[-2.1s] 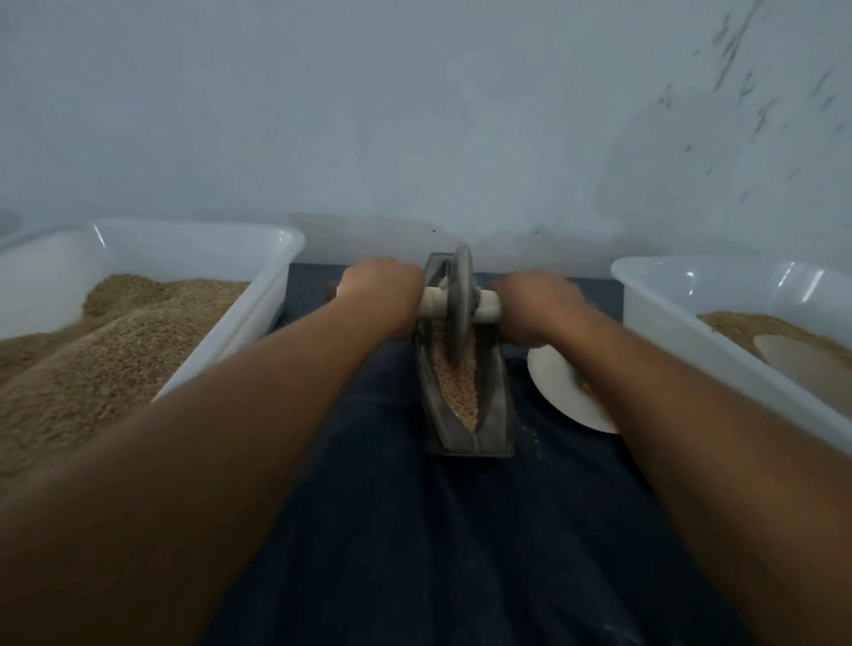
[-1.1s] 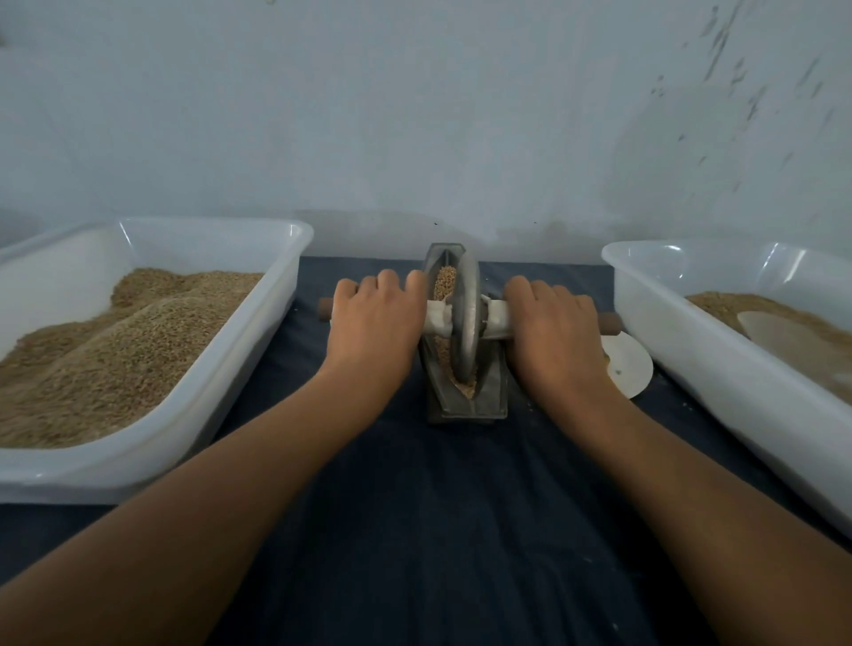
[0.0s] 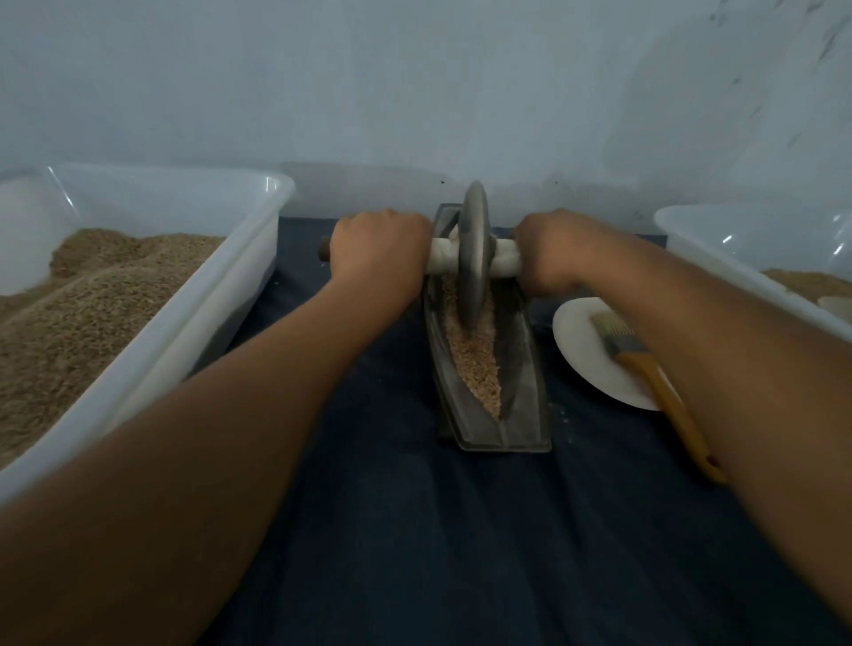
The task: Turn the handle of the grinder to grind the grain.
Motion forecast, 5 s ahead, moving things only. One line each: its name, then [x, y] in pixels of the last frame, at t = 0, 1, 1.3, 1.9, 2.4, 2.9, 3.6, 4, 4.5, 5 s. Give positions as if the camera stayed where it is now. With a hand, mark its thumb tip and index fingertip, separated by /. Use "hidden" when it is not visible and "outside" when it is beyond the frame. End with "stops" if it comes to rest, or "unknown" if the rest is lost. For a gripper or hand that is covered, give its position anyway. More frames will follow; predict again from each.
metal grinding wheel with axle handle: [474, 256] [478, 260] [482, 273] [491, 298] [487, 307] [491, 310] [483, 291] [478, 268] [472, 244] [475, 253]
left hand: [397, 259]/[406, 240] [400, 266]/[408, 240] [404, 279]/[412, 246] [394, 299]/[413, 264] [397, 316]/[405, 280] [394, 311]/[394, 288] [394, 287]/[404, 273] [399, 266]/[407, 247] [400, 237]/[407, 226] [396, 245]/[408, 236]
right hand: [522, 293]/[524, 268] [526, 278]/[522, 262] [534, 284]/[528, 273] [548, 290]/[555, 290] [549, 296]/[555, 293] [562, 300]/[565, 293] [535, 296]/[537, 286] [523, 297]/[515, 258] [516, 304]/[533, 286] [515, 292]/[516, 270]

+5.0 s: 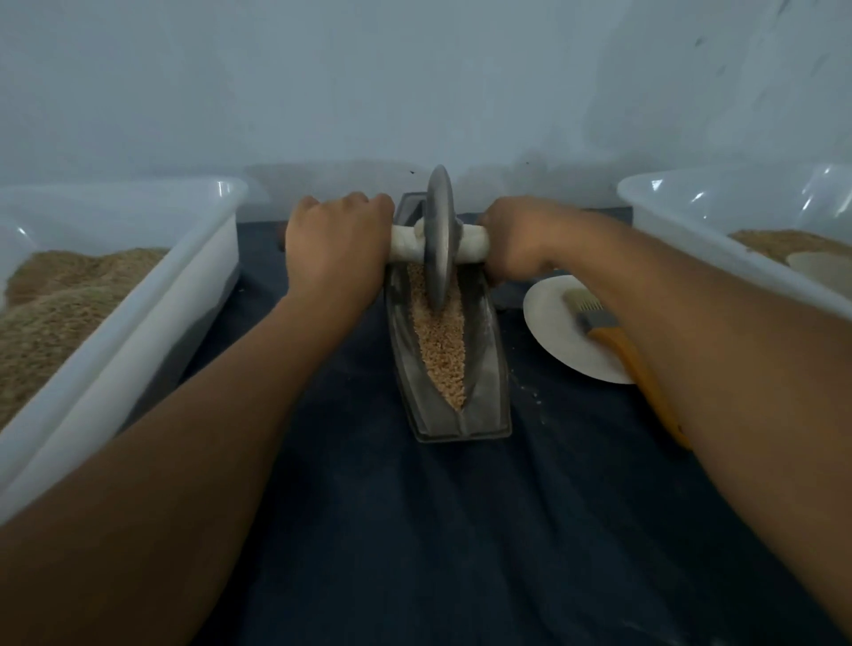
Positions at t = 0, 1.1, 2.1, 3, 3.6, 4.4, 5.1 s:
metal grinding wheel with axle handle: [439, 241] [446, 282] [445, 243] [442, 247] [448, 279] [439, 273] [440, 241]
left hand: [358, 240]/[368, 231] [359, 288]/[362, 268] [365, 238]/[368, 232] [362, 241]/[366, 235] [359, 277]/[365, 265] [356, 290]/[356, 275] [363, 230]/[368, 226]
right hand: [484, 277]/[484, 255] [503, 274]/[507, 266] [486, 278]/[459, 209] [482, 260]/[458, 190] [500, 266]/[484, 211] [490, 269]/[448, 181] [481, 259]/[456, 176]

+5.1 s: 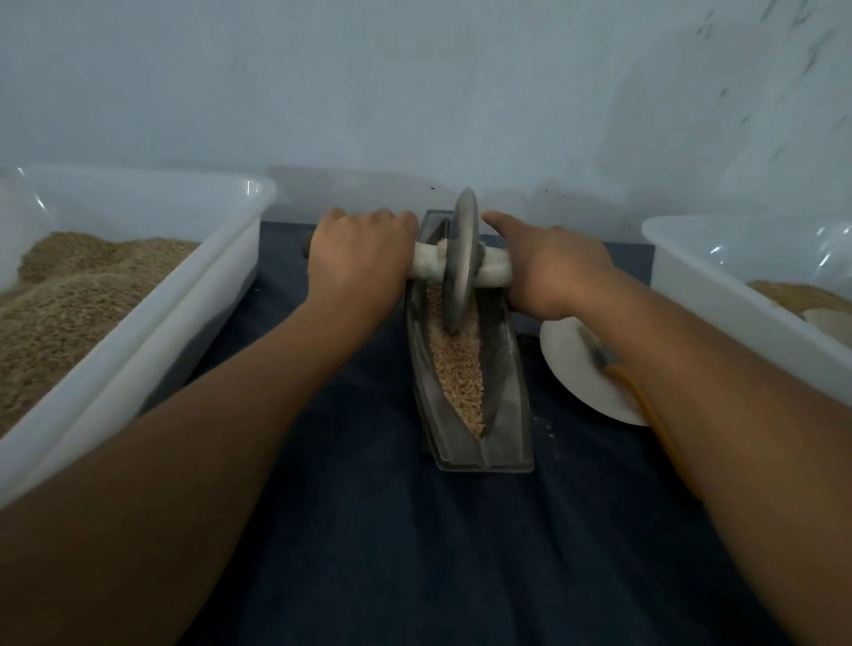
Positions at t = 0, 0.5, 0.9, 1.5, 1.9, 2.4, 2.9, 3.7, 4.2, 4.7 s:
metal grinding wheel with axle handle: [462, 262] [466, 284] [466, 301] [465, 298] [470, 311] [471, 310] [476, 313] [463, 278] [460, 252] [465, 261]
left hand: [387, 244]/[393, 241] [385, 274]/[392, 259] [380, 300]/[386, 280] [353, 290]/[369, 281] [368, 309]/[379, 293] [377, 309]/[383, 294] [375, 309]/[380, 299] [384, 273]/[391, 257] [386, 242]/[393, 231] [386, 247]/[392, 236]
right hand: [500, 284]/[483, 200] [526, 290]/[508, 204] [522, 292]/[513, 219] [524, 301]/[508, 208] [523, 307]/[498, 211] [534, 333]/[517, 238] [521, 319]/[509, 231] [506, 302]/[500, 244] [501, 306]/[491, 275] [496, 280]/[482, 221]

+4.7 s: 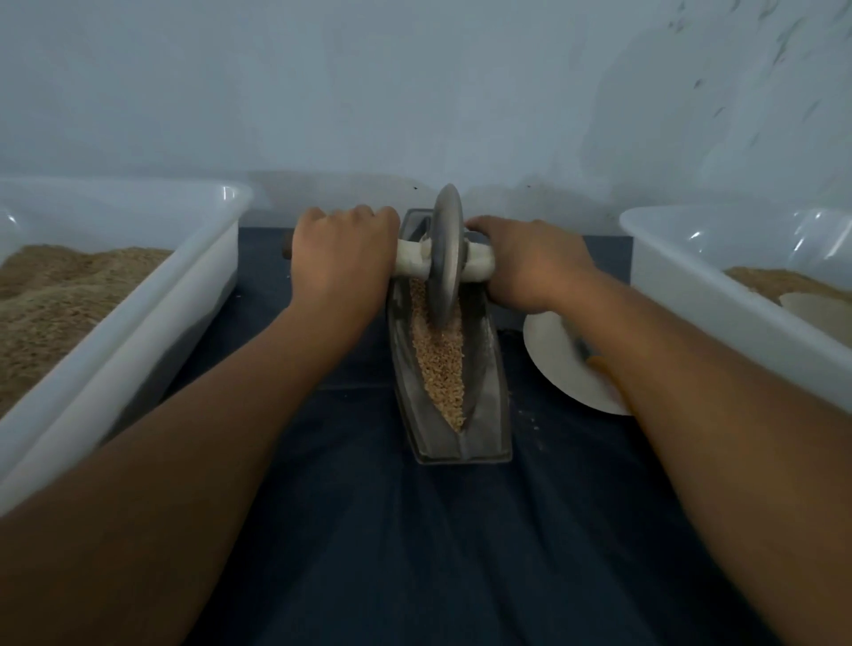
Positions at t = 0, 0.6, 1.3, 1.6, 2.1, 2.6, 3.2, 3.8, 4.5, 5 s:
metal grinding wheel with axle handle: [446, 258] [447, 288] [445, 259] [451, 248] [447, 266] [449, 286] [449, 283] [448, 260] [447, 273] [445, 293]
left hand: [366, 247]/[371, 237] [359, 280]/[366, 263] [367, 247]/[371, 243] [371, 227]/[380, 232] [361, 253]/[369, 250] [360, 275]/[367, 263] [359, 265]/[369, 268] [362, 241]/[373, 247] [363, 262]/[371, 252] [358, 297]/[361, 271]
right hand: [477, 276]/[461, 219] [492, 285]/[484, 219] [487, 283]/[458, 206] [488, 291]/[462, 220] [484, 277]/[460, 207] [486, 282]/[472, 211] [491, 284]/[471, 217] [483, 278]/[454, 219] [488, 280]/[470, 208] [486, 299]/[473, 212]

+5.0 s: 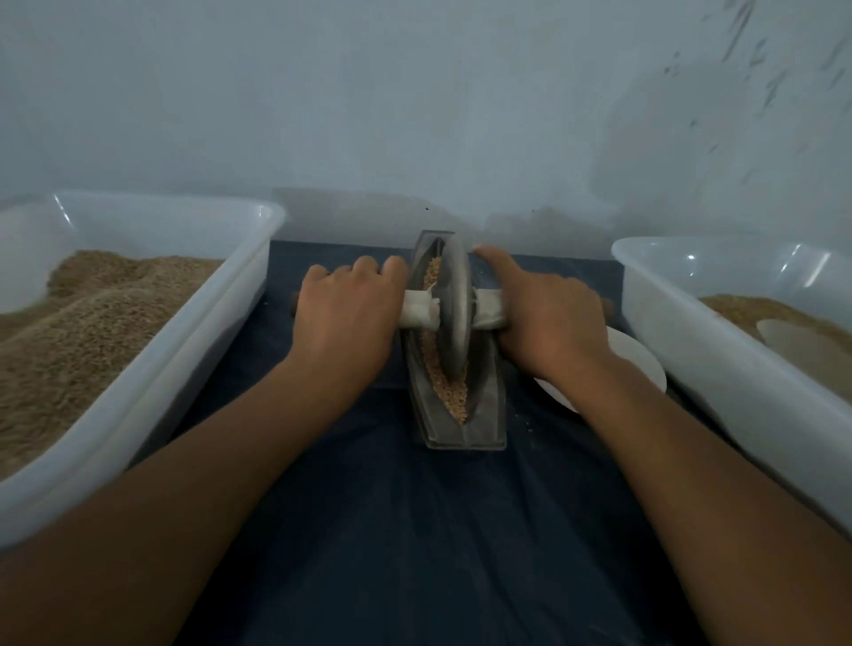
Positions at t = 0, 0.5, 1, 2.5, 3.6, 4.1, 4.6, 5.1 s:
metal grinding wheel with axle handle: [454, 308] [465, 323] [456, 311] [453, 292] [452, 285] [454, 269] [458, 294] [453, 320]
left hand: [377, 308]/[381, 285] [385, 327]/[385, 308] [387, 318]/[380, 298] [381, 292]/[380, 276] [375, 280]/[380, 275] [385, 257]/[388, 255] [379, 288]/[384, 270] [367, 334]/[368, 308]
right hand: [490, 315]/[482, 237] [506, 363]/[473, 277] [499, 336]/[498, 305] [499, 312]/[492, 287] [493, 309]/[479, 255] [490, 296]/[465, 230] [492, 307]/[474, 236] [498, 328]/[487, 275]

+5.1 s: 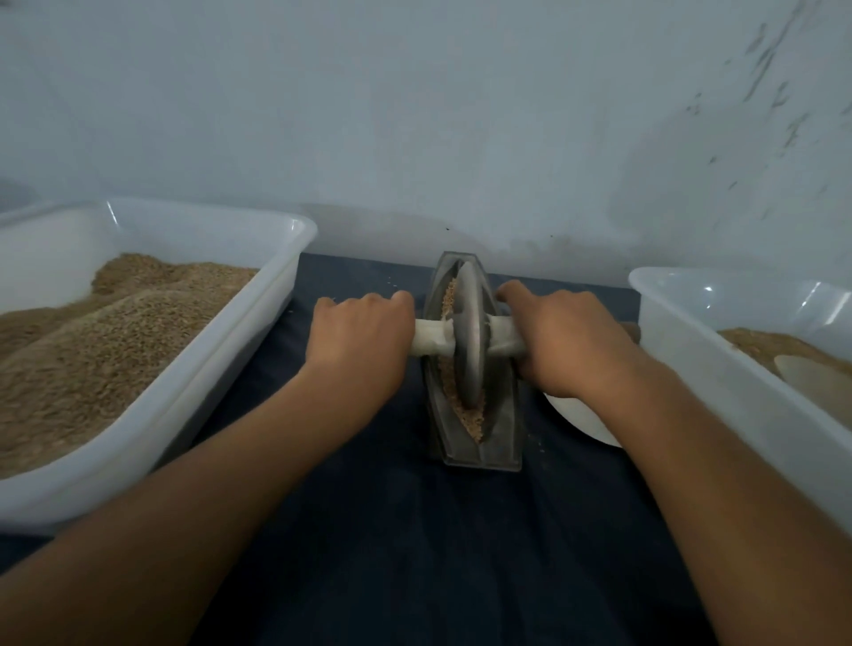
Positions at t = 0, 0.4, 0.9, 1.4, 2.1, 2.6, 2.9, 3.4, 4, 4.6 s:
metal grinding wheel with axle handle: [470, 336] [470, 323] [475, 295] [469, 292] [478, 329] [476, 325] [471, 307] [473, 288] [472, 316] [483, 343]
left hand: [386, 344]/[390, 320] [393, 330]/[394, 307] [404, 294]/[404, 280] [400, 284]/[404, 278] [403, 323]/[407, 302] [404, 317]/[405, 303] [405, 300]/[403, 287] [404, 273]/[411, 270] [401, 309]/[406, 291] [403, 352]/[403, 325]
right hand: [514, 346]/[506, 294] [512, 333]/[485, 260] [504, 317]/[477, 259] [504, 304]/[476, 247] [515, 343]/[505, 287] [511, 340]/[500, 284] [509, 323]/[490, 263] [503, 309]/[482, 254] [504, 334]/[490, 273] [527, 377]/[530, 332]

